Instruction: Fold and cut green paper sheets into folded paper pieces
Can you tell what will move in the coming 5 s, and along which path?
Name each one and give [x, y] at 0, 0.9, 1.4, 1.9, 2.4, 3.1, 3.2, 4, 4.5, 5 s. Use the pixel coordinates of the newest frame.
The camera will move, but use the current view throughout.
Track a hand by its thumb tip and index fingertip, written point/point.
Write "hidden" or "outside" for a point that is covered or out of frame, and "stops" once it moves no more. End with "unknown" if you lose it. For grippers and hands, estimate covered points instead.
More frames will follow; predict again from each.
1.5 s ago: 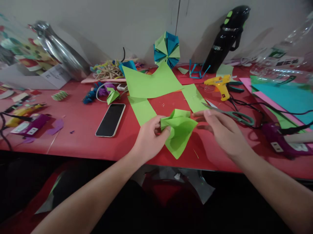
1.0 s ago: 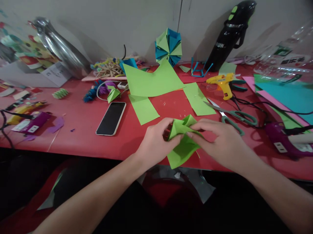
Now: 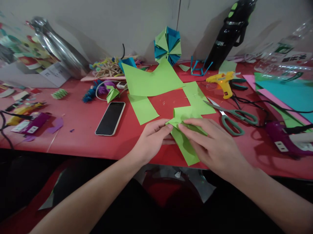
partly folded green origami paper: [186, 135] [186, 137] [186, 135] [187, 135] [188, 121] [187, 128] [182, 126] [189, 129] [190, 130] [189, 119]
left hand: [177, 124]/[181, 127] [178, 125]/[182, 130] [174, 125]/[181, 127] [178, 123]/[181, 129] [169, 118]/[169, 126] [169, 116]/[166, 129] [167, 114]/[164, 127] [184, 131]/[182, 138] [190, 139]/[186, 146] [175, 127]/[168, 135]

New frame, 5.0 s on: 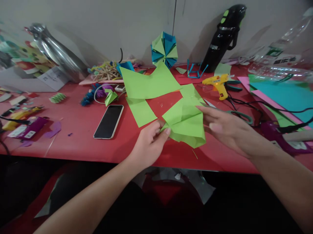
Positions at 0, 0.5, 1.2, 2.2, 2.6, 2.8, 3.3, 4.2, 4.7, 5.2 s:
partly folded green origami paper: [186, 122] [188, 128] [184, 131] [177, 135] [179, 135] [181, 133] [185, 128] [181, 136] [180, 143] [183, 139]
left hand: [172, 130]/[166, 137] [171, 127]/[171, 132] [170, 126]/[170, 134] [180, 136]/[175, 122] [179, 137]/[175, 125] [172, 131]/[169, 126] [170, 125]/[166, 120] [177, 138]/[171, 120] [181, 141]/[179, 136] [173, 134]/[162, 144]
right hand: [201, 127]/[193, 109] [201, 119]/[203, 125] [194, 127]/[197, 133] [186, 129]/[194, 138] [184, 135]/[183, 135] [188, 132]/[185, 130] [189, 128]/[187, 125] [189, 134]/[196, 141] [182, 142]/[179, 138] [186, 136]/[185, 137]

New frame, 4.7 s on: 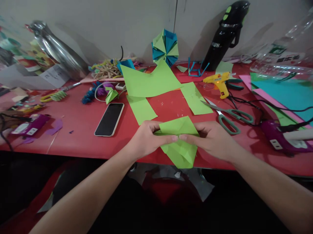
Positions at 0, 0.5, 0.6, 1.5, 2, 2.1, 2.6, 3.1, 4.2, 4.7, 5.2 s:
partly folded green origami paper: [179, 140] [183, 137] [183, 137] [181, 136] [184, 129] [185, 127] [194, 110] [184, 118] [169, 125] [178, 143] [181, 144]
left hand: [180, 139]/[178, 133] [173, 132]/[162, 141] [171, 132]/[160, 141] [169, 130]/[169, 136] [166, 121]/[161, 107] [165, 121]/[159, 111] [164, 125]/[174, 124] [175, 129]/[165, 136] [166, 121]/[165, 116] [178, 136]/[180, 130] [178, 133]/[181, 129]
right hand: [181, 140]/[178, 136] [185, 134]/[185, 135] [186, 134]/[185, 135] [199, 135]/[190, 125] [193, 120]/[189, 109] [197, 117]/[192, 107] [196, 122]/[191, 119] [191, 125]/[187, 124] [186, 136]/[179, 124] [181, 135]/[182, 121] [182, 132]/[188, 130]

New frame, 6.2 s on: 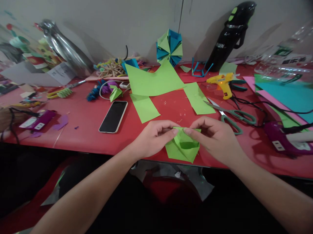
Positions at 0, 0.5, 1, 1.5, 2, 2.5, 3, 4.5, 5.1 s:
partly folded green origami paper: [183, 143] [181, 138] [179, 138] [181, 139] [180, 138] [180, 137] [181, 136] [189, 145] [188, 146]
left hand: [181, 131]/[183, 133] [178, 128]/[181, 128] [177, 126]/[178, 128] [177, 127]/[181, 127] [176, 126]/[180, 128] [175, 125]/[178, 127] [175, 124]/[179, 124] [186, 134]/[188, 125] [184, 132]/[182, 129]
right hand: [185, 131]/[191, 133] [188, 129]/[189, 127] [189, 129]/[190, 129] [190, 129]/[192, 130] [190, 128]/[192, 130] [190, 129]/[195, 134] [179, 143]/[183, 133] [184, 133]/[186, 136] [184, 133]/[184, 134]

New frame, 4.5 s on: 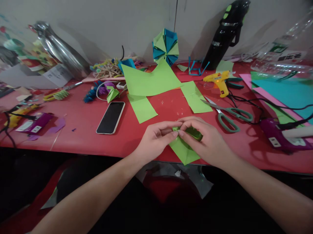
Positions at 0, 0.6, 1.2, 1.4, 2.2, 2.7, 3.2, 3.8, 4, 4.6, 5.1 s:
partly folded green origami paper: [185, 144] [185, 145] [185, 146] [185, 147] [185, 145] [183, 133] [180, 128] [183, 133] [183, 132] [179, 129] [182, 137]
left hand: [182, 134]/[184, 124] [181, 132]/[179, 129] [178, 131]/[178, 131] [177, 131]/[178, 131] [179, 129]/[177, 131] [172, 123]/[176, 121] [169, 119]/[172, 118] [183, 137]/[180, 122] [180, 132]/[177, 123] [180, 135]/[170, 116] [174, 135]/[180, 124]
right hand: [181, 132]/[182, 135] [181, 133]/[180, 134] [180, 135]/[180, 133] [179, 136]/[179, 132] [179, 136]/[182, 136] [180, 133]/[189, 110] [182, 132]/[184, 116] [181, 130]/[184, 122] [181, 131]/[185, 120] [192, 118]/[188, 118] [189, 121]/[184, 121]

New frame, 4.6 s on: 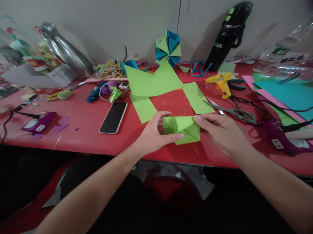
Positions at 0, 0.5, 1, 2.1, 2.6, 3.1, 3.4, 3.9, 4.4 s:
partly folded green origami paper: [182, 129] [185, 137] [183, 137] [182, 140] [183, 141] [184, 143] [187, 142] [177, 120] [176, 124]
left hand: [183, 135]/[173, 116] [177, 135]/[183, 125] [175, 128]/[178, 128] [180, 134]/[178, 133] [181, 135]/[177, 135] [182, 139]/[180, 138] [179, 145]/[186, 138] [178, 123]/[168, 113] [184, 132]/[177, 120]
right hand: [195, 118]/[191, 119] [192, 121]/[187, 121] [184, 132]/[179, 128] [184, 133]/[182, 133] [182, 132]/[181, 133] [181, 135]/[187, 137] [185, 134]/[190, 135] [187, 125]/[190, 113] [190, 122]/[193, 126]

